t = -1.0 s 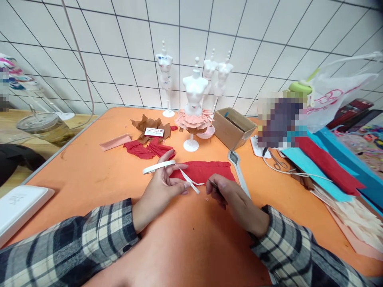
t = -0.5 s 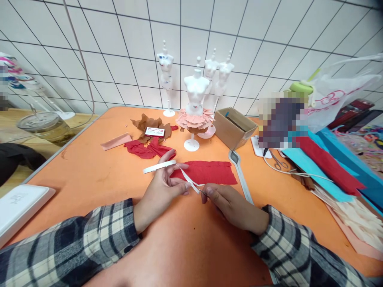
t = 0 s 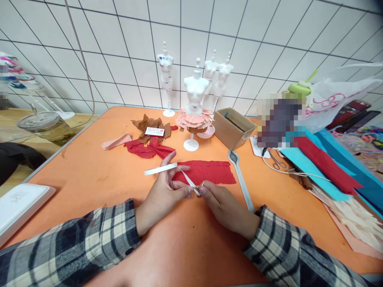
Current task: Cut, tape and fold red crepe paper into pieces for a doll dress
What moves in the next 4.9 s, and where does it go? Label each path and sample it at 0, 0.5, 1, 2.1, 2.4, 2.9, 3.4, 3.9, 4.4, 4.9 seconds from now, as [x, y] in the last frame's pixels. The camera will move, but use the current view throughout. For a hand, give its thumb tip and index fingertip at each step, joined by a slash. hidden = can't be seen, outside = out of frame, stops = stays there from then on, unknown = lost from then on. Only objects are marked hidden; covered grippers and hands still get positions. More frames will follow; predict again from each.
white double-sided tape roll: [161, 168] [161, 170] [160, 172] [162, 171] [166, 175] [171, 173] [171, 178] [170, 175] [170, 174] [167, 173]
small black thread snips: [199, 190] [198, 191] [198, 192] [217, 186] [217, 189] [221, 189] [220, 190] [219, 191] [218, 189] [203, 190]
left hand: [194, 186]/[175, 152] [196, 190]/[176, 152] [196, 191]/[174, 152] [196, 189]/[176, 152] [200, 196]/[183, 155] [200, 191]/[191, 163] [200, 192]/[200, 188] [199, 189]/[189, 178] [197, 188]/[190, 176] [195, 182]/[189, 171]
right hand: [201, 188]/[203, 201] [198, 191]/[199, 192] [198, 192]/[200, 194] [201, 190]/[206, 173] [200, 192]/[202, 190] [205, 191]/[209, 196] [205, 192]/[210, 197] [204, 193]/[209, 198] [204, 191]/[203, 189] [208, 191]/[208, 204]

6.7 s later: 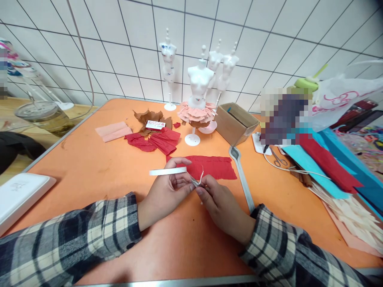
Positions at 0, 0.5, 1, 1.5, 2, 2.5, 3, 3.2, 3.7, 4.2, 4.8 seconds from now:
white double-sided tape roll: [168, 171] [169, 171] [170, 169] [168, 168] [174, 175] [177, 172] [179, 167] [179, 165] [174, 167] [166, 167] [164, 165]
small black thread snips: [198, 186] [198, 185] [196, 185] [221, 178] [215, 189] [217, 196] [216, 200] [217, 196] [214, 190] [216, 181] [204, 179]
left hand: [198, 185]/[190, 167] [197, 185]/[190, 166] [199, 185]/[195, 163] [197, 181]/[192, 157] [201, 193]/[199, 171] [193, 178]/[194, 190] [193, 184]/[200, 181] [192, 185]/[201, 177] [198, 188]/[198, 176] [195, 182]/[192, 173] [193, 173]/[187, 163]
right hand: [197, 189]/[202, 195] [197, 189]/[202, 195] [196, 189]/[202, 194] [210, 178]/[218, 185] [199, 190]/[199, 191] [203, 199]/[210, 205] [203, 204]/[206, 208] [203, 203]/[207, 207] [201, 193]/[205, 198] [204, 185]/[205, 187] [211, 182]/[212, 193]

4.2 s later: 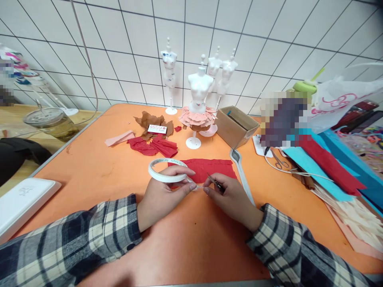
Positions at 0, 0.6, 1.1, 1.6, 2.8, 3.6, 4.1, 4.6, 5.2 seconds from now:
small black thread snips: [217, 184] [206, 182] [204, 184] [202, 185] stops
left hand: [196, 185]/[194, 177] [194, 176]/[188, 167] [195, 177]/[189, 167] [197, 178]/[192, 167] [197, 180]/[190, 161] [200, 188]/[194, 167] [201, 190]/[193, 167] [202, 189]/[192, 166] [201, 188]/[191, 159]
right hand: [206, 189]/[206, 190] [212, 186]/[213, 196] [205, 187]/[209, 201] [203, 189]/[206, 198] [204, 188]/[205, 196] [199, 192]/[204, 198] stops

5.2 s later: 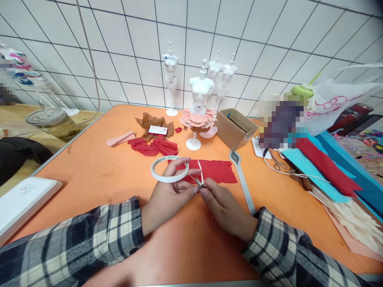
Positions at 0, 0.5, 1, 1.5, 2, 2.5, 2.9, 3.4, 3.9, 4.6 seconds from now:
white double-sided tape roll: [170, 169] [170, 170] [165, 173] [167, 174] [168, 175] [168, 175] [168, 174] [170, 169] [169, 164] [177, 174]
small black thread snips: [200, 185] [201, 183] [199, 184] [199, 185] [198, 186] [198, 186] [198, 187] [200, 184] [224, 191] [212, 192]
left hand: [201, 188]/[191, 160] [195, 176]/[193, 168] [194, 174]/[188, 168] [196, 175]/[190, 169] [196, 176]/[190, 169] [197, 176]/[190, 170] [196, 177]/[191, 170] [195, 175]/[193, 168] [188, 168]/[188, 166] [200, 181]/[197, 178]
right hand: [201, 191]/[205, 200] [202, 189]/[201, 196] [200, 190]/[204, 199] [199, 191]/[202, 200] [201, 191]/[201, 203] [200, 191]/[201, 203] [201, 192]/[206, 204] [202, 189]/[209, 202] [204, 198]/[211, 194] [197, 198]/[198, 197]

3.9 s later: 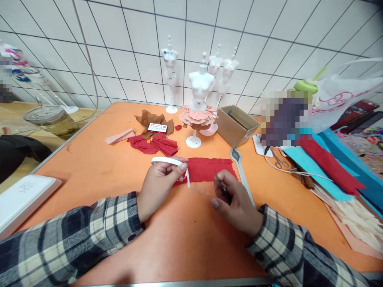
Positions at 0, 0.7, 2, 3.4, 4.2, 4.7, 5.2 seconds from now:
white double-sided tape roll: [168, 162] [176, 172] [181, 160] [171, 154] [180, 163] stops
small black thread snips: [224, 189] [212, 190] [214, 184] [226, 175] [205, 193] [209, 199] [210, 199]
left hand: [188, 166]/[187, 164] [199, 179]/[197, 176] [191, 174]/[193, 173] [179, 156]/[181, 161] [188, 165]/[190, 169] [191, 168]/[193, 171] [192, 169]/[193, 172]
right hand: [204, 196]/[211, 192] [196, 196]/[198, 196] [199, 192]/[199, 192] [220, 175]/[209, 184] [202, 186]/[201, 207] [204, 183]/[201, 207] [204, 183]/[208, 208]

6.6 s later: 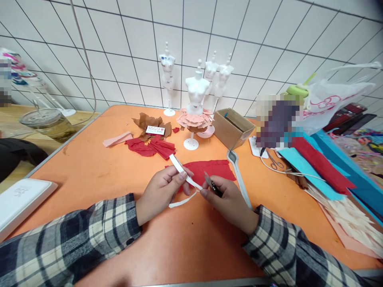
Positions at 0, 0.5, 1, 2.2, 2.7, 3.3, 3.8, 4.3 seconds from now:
white double-sided tape roll: [180, 168] [182, 173] [172, 168] [175, 169] [176, 172] [177, 172] [177, 171] [171, 171]
small black thread snips: [213, 187] [214, 191] [208, 180] [203, 195] [201, 192] [203, 196] [202, 199] [213, 200]
left hand: [189, 174]/[192, 178] [197, 194]/[196, 174] [186, 187]/[184, 173] [191, 175]/[189, 171] [193, 178]/[191, 173] [193, 177]/[192, 173] [192, 180]/[191, 177] [187, 177]/[188, 174]
right hand: [200, 189]/[206, 194] [200, 197]/[204, 201] [210, 182]/[203, 174] [199, 185]/[199, 205] [198, 186]/[202, 205] [198, 185]/[205, 205] [197, 188]/[206, 210] [200, 197]/[210, 222]

